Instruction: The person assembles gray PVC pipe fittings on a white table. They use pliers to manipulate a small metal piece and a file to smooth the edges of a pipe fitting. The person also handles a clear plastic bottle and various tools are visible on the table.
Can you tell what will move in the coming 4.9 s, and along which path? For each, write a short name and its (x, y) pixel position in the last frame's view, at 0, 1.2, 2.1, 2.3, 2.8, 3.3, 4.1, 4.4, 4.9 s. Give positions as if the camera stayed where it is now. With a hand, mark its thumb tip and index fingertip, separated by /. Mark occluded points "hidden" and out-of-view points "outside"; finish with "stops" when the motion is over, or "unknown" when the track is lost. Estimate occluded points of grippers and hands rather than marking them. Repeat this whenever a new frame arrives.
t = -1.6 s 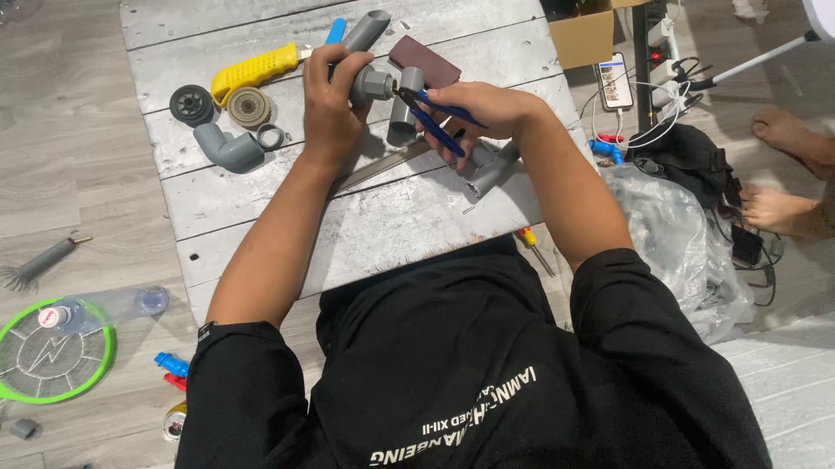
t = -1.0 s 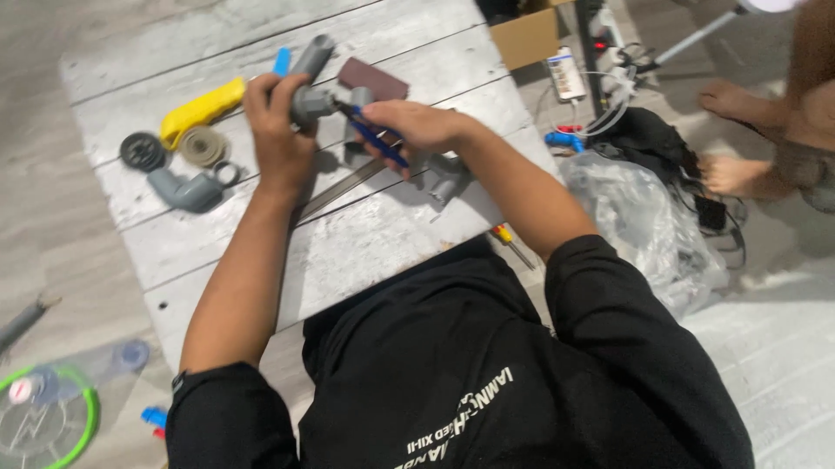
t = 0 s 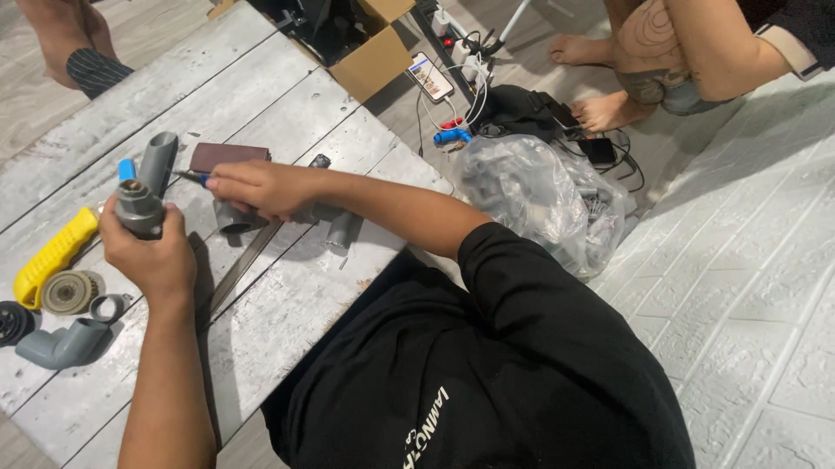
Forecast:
gray PVC fitting with threaded adapter: (140, 210) (169, 208) (178, 214) (161, 218) (148, 218) (149, 215) (172, 215) (170, 216) (152, 236)
blue-handled pliers: (206, 179) (231, 190) (225, 196) (214, 193) (204, 197) (209, 194) (222, 203) (215, 202) (219, 208)
left hand: (166, 206)/(122, 191) (151, 238)/(149, 189) (174, 246)/(150, 197) (164, 243)/(140, 202) (164, 231)/(128, 196) (157, 236)/(122, 195) (159, 236)/(156, 199) (170, 236)/(153, 196) (179, 229)/(154, 218)
right hand: (211, 185)/(234, 200) (232, 206)/(221, 178) (228, 207)/(213, 185) (213, 205)/(201, 184) (209, 212)/(183, 178) (210, 208)/(198, 178) (220, 215)/(206, 189) (208, 210)/(200, 197) (213, 211)/(210, 213)

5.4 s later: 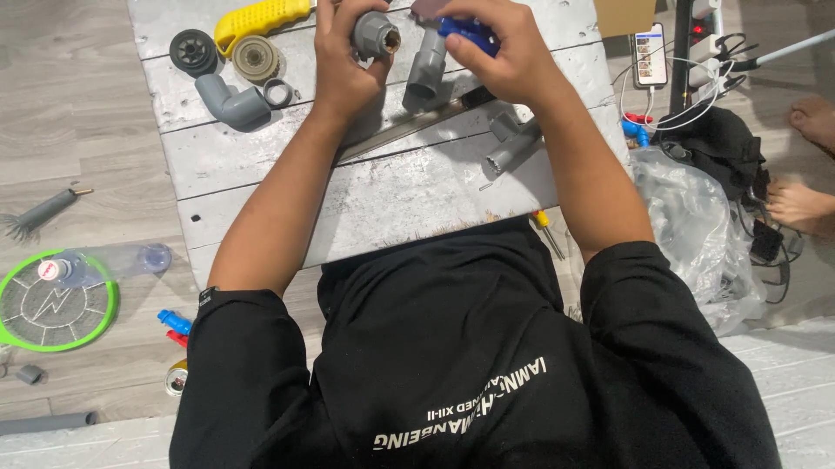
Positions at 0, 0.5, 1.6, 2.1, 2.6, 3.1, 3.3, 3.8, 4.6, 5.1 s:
gray PVC fitting with threaded adapter: (373, 34) (380, 34) (387, 45) (393, 52) (391, 42) (390, 41) (391, 40) (393, 36) (396, 37) (400, 36)
blue-handled pliers: (462, 33) (461, 57) (451, 50) (449, 32) (508, 40) stops
left hand: (386, 48)/(385, 9) (377, 49)/(387, 7) (391, 56)/(405, 22) (404, 61)/(413, 28) (400, 55)/(408, 10) (376, 50)/(401, 6) (376, 44)/(401, 4) (381, 43)/(400, 3) (385, 54)/(404, 3) (391, 54)/(408, 8)
right hand: (447, 40)/(438, 19) (433, 49)/(429, 43) (443, 33)/(418, 52) (438, 40)/(416, 63) (419, 52)/(411, 50) (415, 53)/(415, 56) (417, 52)/(419, 56) (420, 45)/(422, 48) stops

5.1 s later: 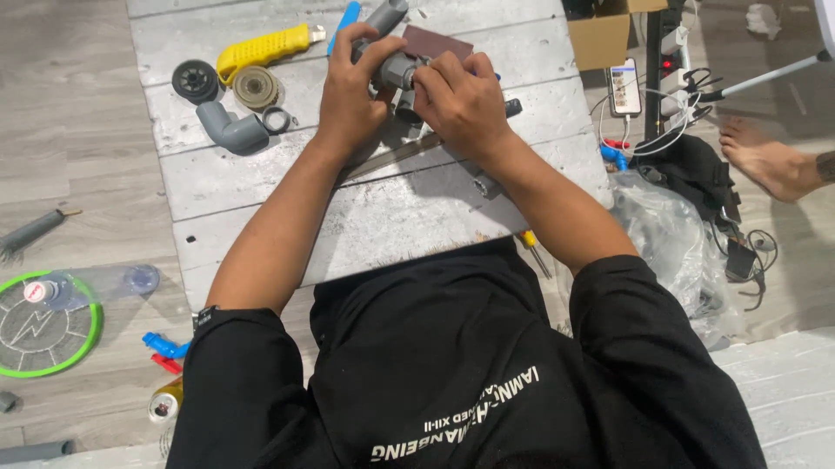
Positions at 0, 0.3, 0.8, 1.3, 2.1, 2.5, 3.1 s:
gray PVC fitting with threaded adapter: (395, 69) (397, 69) (353, 57) (364, 63) (375, 68) (376, 64) (369, 53)
blue-handled pliers: (497, 77) (497, 77) (497, 77) (497, 77) (497, 77) (460, 72) (461, 43)
left hand: (386, 85)/(403, 45) (387, 88)/(407, 45) (378, 63)/(368, 35) (379, 81)/(380, 39) (384, 81)/(391, 48) (382, 74)/(391, 41) (382, 71)/(366, 31)
right hand: (417, 76)/(419, 79) (422, 75)/(422, 73) (458, 49)/(454, 54) (463, 38)/(462, 49) (468, 31)/(457, 32) (440, 100)/(447, 41) (446, 60)/(450, 20)

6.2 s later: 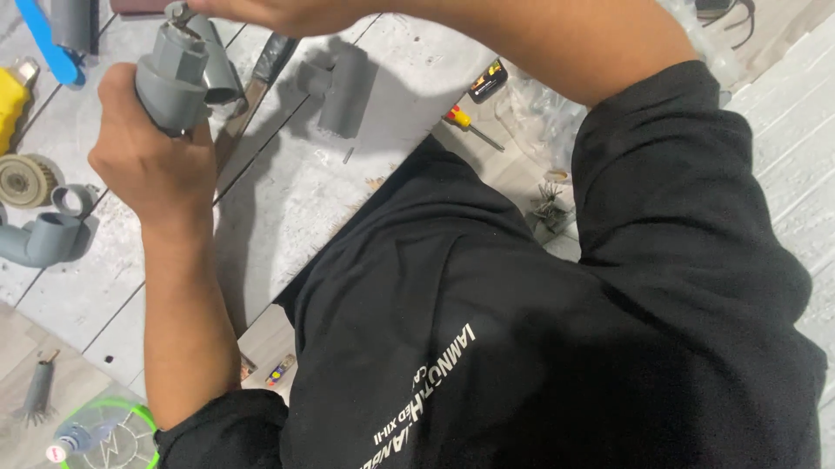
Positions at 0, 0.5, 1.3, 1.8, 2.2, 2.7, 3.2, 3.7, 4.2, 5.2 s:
gray PVC fitting with threaded adapter: (174, 86) (213, 107) (55, 72) stops
blue-handled pliers: hidden (188, 21) outside outside outside stops
left hand: (181, 109)/(135, 72) (207, 136)/(179, 108) (157, 237)/outside (217, 185)/(102, 146) (185, 200)/(143, 169) (200, 183)/(176, 163) (167, 167)/(177, 163) (166, 112)/(125, 61) (171, 121)/(170, 116) (169, 131)/(178, 122)

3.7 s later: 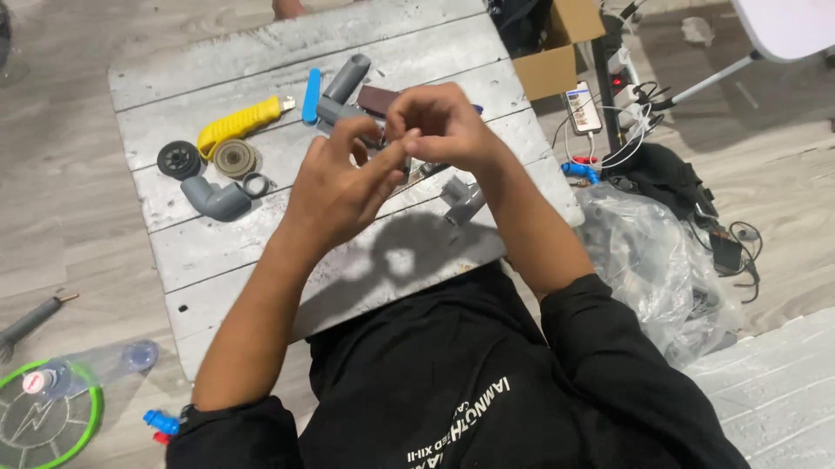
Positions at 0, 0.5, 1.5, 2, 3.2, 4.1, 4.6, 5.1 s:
left hand: (401, 169)/(413, 138) (383, 174)/(380, 172) (383, 179)/(384, 177) (380, 173)/(384, 164) (374, 170)/(382, 161) (381, 178)/(382, 174) stops
right hand: (399, 149)/(397, 139) (374, 177)/(364, 165) (379, 179)/(365, 177) (386, 172)/(369, 161) (383, 170)/(370, 161) (384, 177)/(375, 170) stops

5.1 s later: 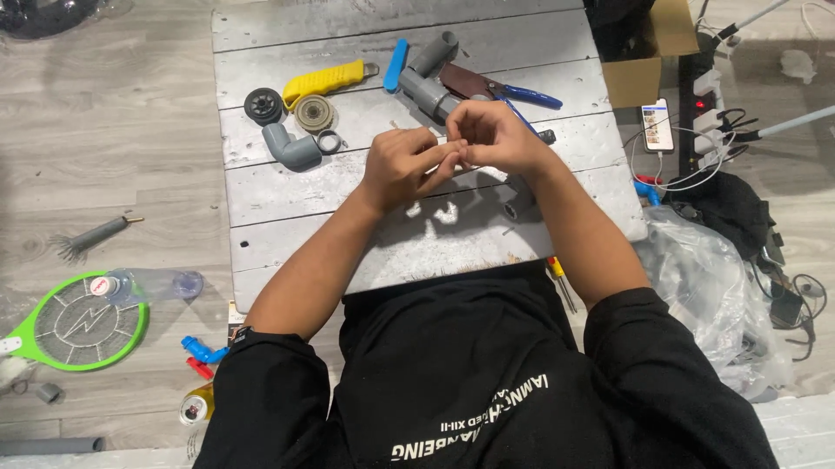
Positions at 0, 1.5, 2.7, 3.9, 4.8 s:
long flat metal file with black grip: (463, 169) (463, 169) (463, 169) (446, 178) (422, 146)
left hand: (455, 154)/(461, 149) (452, 149)/(461, 138) (439, 134)/(428, 146) (436, 178)/(443, 134) (395, 157)/(411, 139)
right hand: (455, 158)/(448, 144) (454, 148)/(447, 134) (446, 137)/(437, 124) (458, 126)/(468, 82) (458, 135)/(458, 111)

